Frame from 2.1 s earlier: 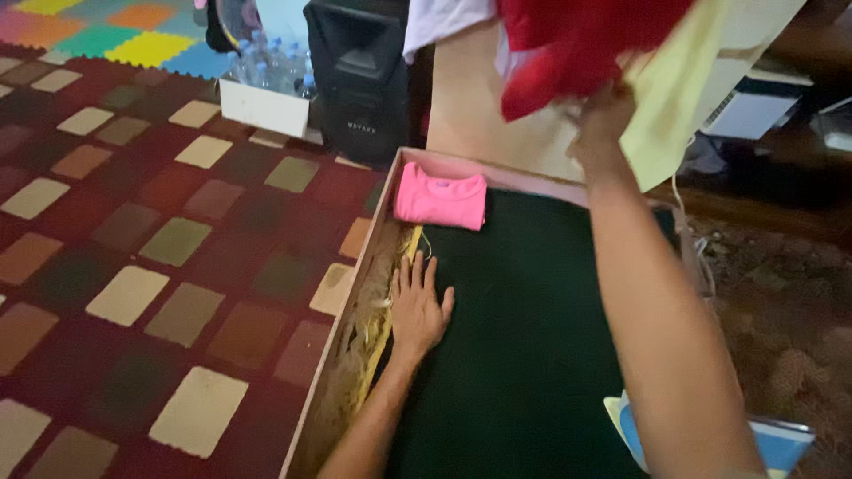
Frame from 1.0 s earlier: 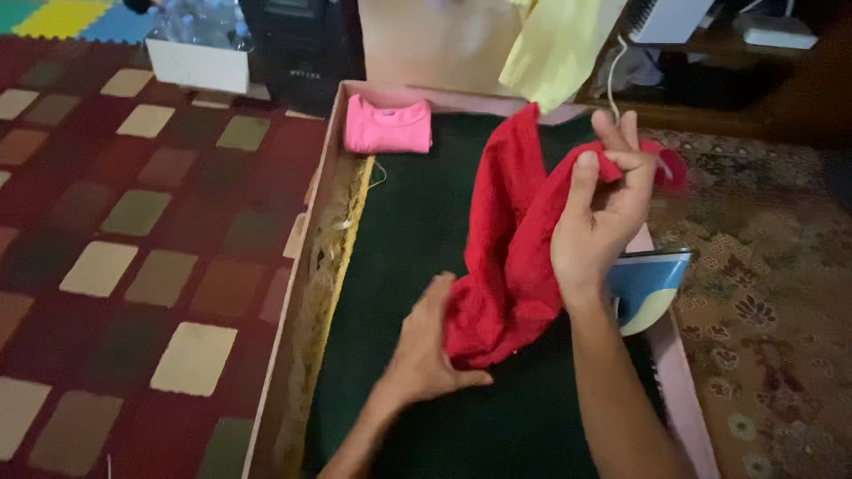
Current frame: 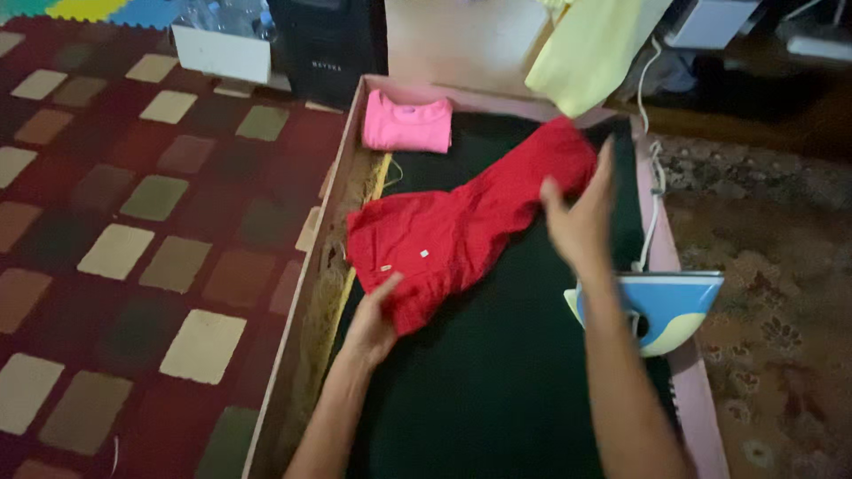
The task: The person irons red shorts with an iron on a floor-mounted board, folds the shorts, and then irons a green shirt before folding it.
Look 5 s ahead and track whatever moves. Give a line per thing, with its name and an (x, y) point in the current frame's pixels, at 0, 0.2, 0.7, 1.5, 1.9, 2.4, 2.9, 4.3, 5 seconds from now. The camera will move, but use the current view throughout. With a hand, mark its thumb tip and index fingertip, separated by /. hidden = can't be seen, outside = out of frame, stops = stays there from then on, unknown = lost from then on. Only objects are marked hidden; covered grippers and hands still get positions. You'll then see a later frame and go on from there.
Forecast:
red shorts: (459, 233) (465, 235) (476, 288) (470, 352) (448, 297) (445, 288) (447, 288) (459, 306) (458, 306)
blue and cream iron: (655, 310) (655, 310) (655, 310) (655, 310) (655, 310) (655, 310) (633, 302) (533, 258) (531, 240)
left hand: (395, 270)/(400, 263) (431, 292)/(439, 272) (404, 309)/(413, 286) (439, 270)/(423, 241) (347, 223)/(339, 192) (498, 378)/(511, 355) (528, 418)/(539, 378) (490, 205)/(470, 164) (470, 191)/(451, 189)
right hand: (545, 182)/(612, 134) (495, 293)/(512, 268) (554, 303)/(535, 287) (537, 227)/(570, 186) (538, 162)/(547, 148) (524, 263)/(553, 206) (575, 295)/(623, 292) (534, 237)/(556, 203) (543, 219)/(551, 199)

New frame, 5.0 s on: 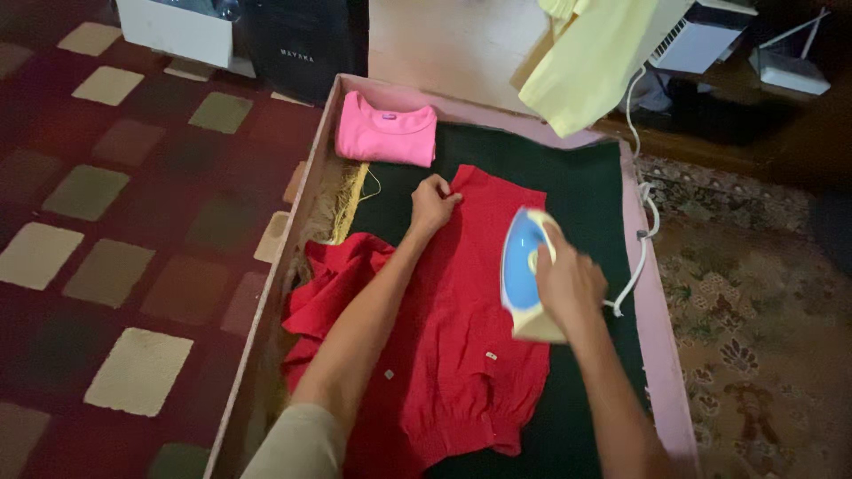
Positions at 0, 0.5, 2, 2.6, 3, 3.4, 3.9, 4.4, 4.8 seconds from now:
red shorts: (439, 319) (427, 328) (427, 341) (435, 333) (435, 333) (435, 333) (425, 311) (433, 336) (433, 336)
blue and cream iron: (532, 273) (513, 263) (473, 294) (515, 290) (499, 242) (522, 299) (516, 318) (478, 329) (461, 336)
left hand: (458, 197)/(438, 193) (443, 240)/(424, 188) (417, 267)/(424, 257) (448, 291)/(438, 256) (458, 307)/(436, 252) (456, 310)/(436, 255) (483, 434)/(499, 408) (448, 397)/(444, 379) (419, 360)/(413, 316)
right hand: (540, 243)/(547, 220) (519, 233)/(523, 203) (474, 275)/(474, 239) (520, 271)/(523, 236) (503, 216)/(512, 180) (534, 282)/(539, 244) (529, 306)/(544, 274) (482, 303)/(495, 263) (465, 309)/(478, 270)

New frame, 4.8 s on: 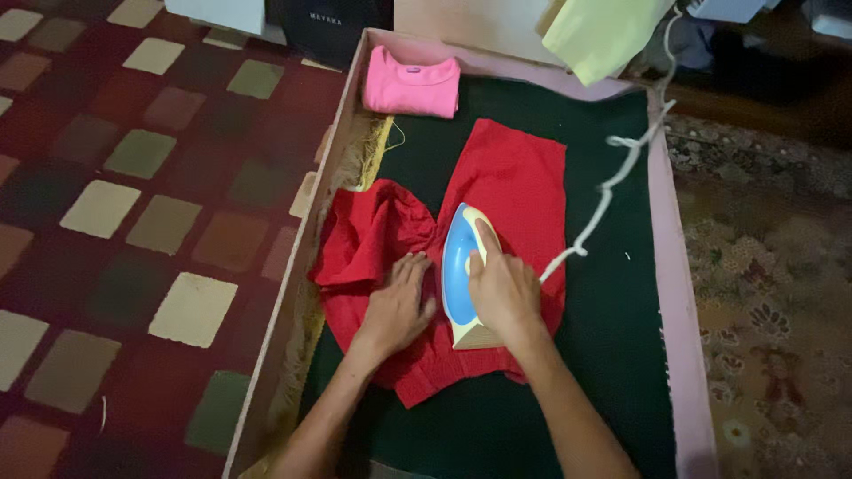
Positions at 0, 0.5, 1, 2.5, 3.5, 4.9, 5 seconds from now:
red shorts: (437, 259) (437, 259) (437, 259) (437, 259) (437, 259) (470, 290) (471, 295)
blue and cream iron: (473, 275) (528, 280) (539, 271) (485, 158) (597, 290) (670, 177) (679, 160)
left hand: (433, 297)/(427, 258) (443, 284)/(438, 237) (480, 253)/(477, 208) (454, 219)/(452, 176) (464, 213)/(455, 171) (491, 381)/(530, 344) (493, 372)/(525, 341)
right hand: (476, 247)/(488, 212) (541, 261)/(551, 226) (534, 248)/(544, 216) (487, 129)/(493, 99) (597, 274)/(610, 237) (622, 215)/(648, 203) (615, 205)/(640, 196)

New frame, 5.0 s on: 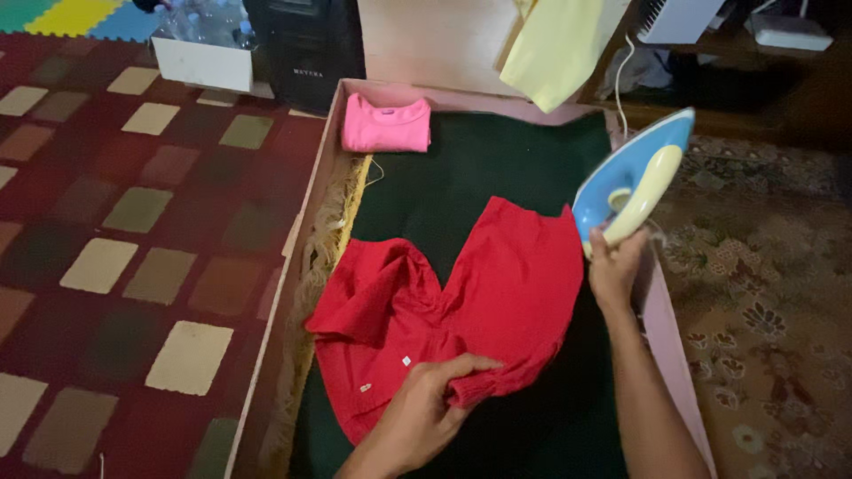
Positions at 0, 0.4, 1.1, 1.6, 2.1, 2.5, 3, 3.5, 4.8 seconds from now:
red shorts: (446, 319) (448, 313) (446, 320) (609, 418) (440, 271) (435, 280) (442, 267) (433, 264) (433, 264)
blue and cream iron: (630, 184) (610, 189) (594, 188) (594, 188) (594, 188) (594, 188) (594, 188) (594, 188) (645, 261)
left hand: (471, 395)/(501, 362) (466, 397)/(487, 365) (456, 422)/(495, 387) outside/(671, 448) (360, 197)/(324, 162) (368, 304)/(323, 257) (371, 306)/(315, 268) (447, 370)/(484, 342) (540, 440)/(588, 387)
right hand: (592, 228)/(616, 219) (579, 226)/(599, 214) (604, 287)/(622, 235) (633, 323)/(649, 292) (544, 134)/(571, 87) (545, 367)/(575, 352) (591, 305)/(623, 294) (594, 310)/(646, 284) (664, 251)/(695, 228)

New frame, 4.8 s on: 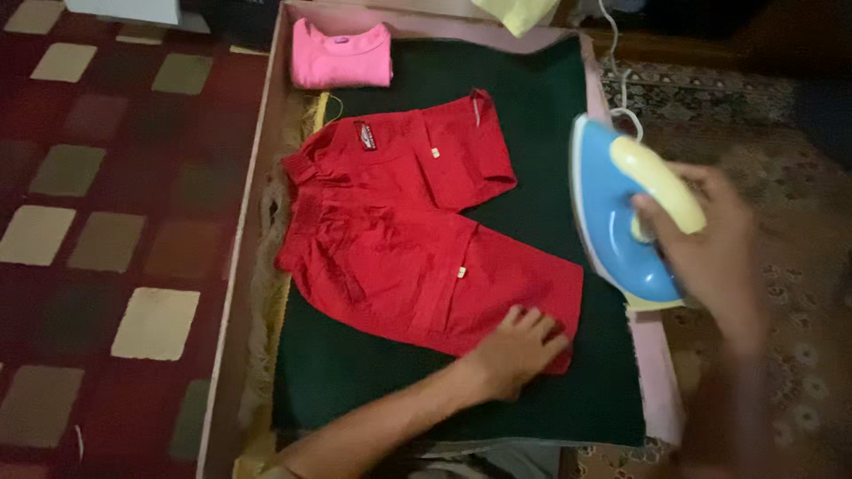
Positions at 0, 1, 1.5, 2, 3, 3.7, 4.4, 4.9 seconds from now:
blue and cream iron: (632, 216) (538, 304) (518, 308) (501, 321) (525, 280) (448, 294) (406, 261) (374, 276)
left hand: (521, 392)/(566, 338) (466, 324)/(467, 259) (406, 350)/(442, 318) (444, 326)/(442, 277) (470, 326)/(465, 278) (401, 292)/(380, 245) (380, 299)/(327, 246) (299, 274)/(298, 243)
right hand: (645, 200)/(677, 172) (537, 272)/(539, 241) (513, 274)/(521, 243) (490, 283)/(498, 246) (520, 253)/(537, 223) (449, 278)/(451, 239) (392, 240)/(393, 209) (361, 259)/(361, 227)

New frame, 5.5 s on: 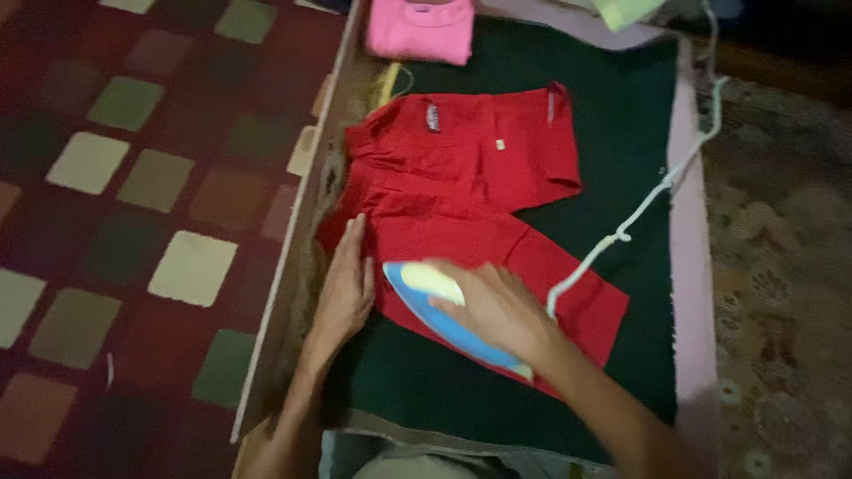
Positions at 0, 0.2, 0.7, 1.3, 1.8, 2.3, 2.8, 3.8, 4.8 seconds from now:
red shorts: (466, 220) (466, 220) (466, 220) (466, 220) (466, 220) (466, 220) (487, 225) (463, 227) (500, 282)
blue and cream iron: (453, 315) (508, 357) (499, 277) (500, 265) (554, 289) (556, 311) (698, 168) (688, 169) (688, 169)
left hand: (370, 259)/(360, 217) (394, 274)/(383, 229) (414, 296)/(390, 241) (420, 304)/(393, 238) (418, 301)/(390, 237) (395, 274)/(389, 230) (567, 379)/(592, 367) (422, 148)/(410, 90) (369, 216)/(388, 221)
right hand: (435, 302)/(432, 266) (486, 346)/(489, 303) (484, 253)/(489, 222) (477, 243)/(479, 208) (531, 268)/(530, 231) (522, 288)/(524, 250) (699, 164)/(735, 167) (555, 156)/(595, 125) (647, 342)/(622, 329)

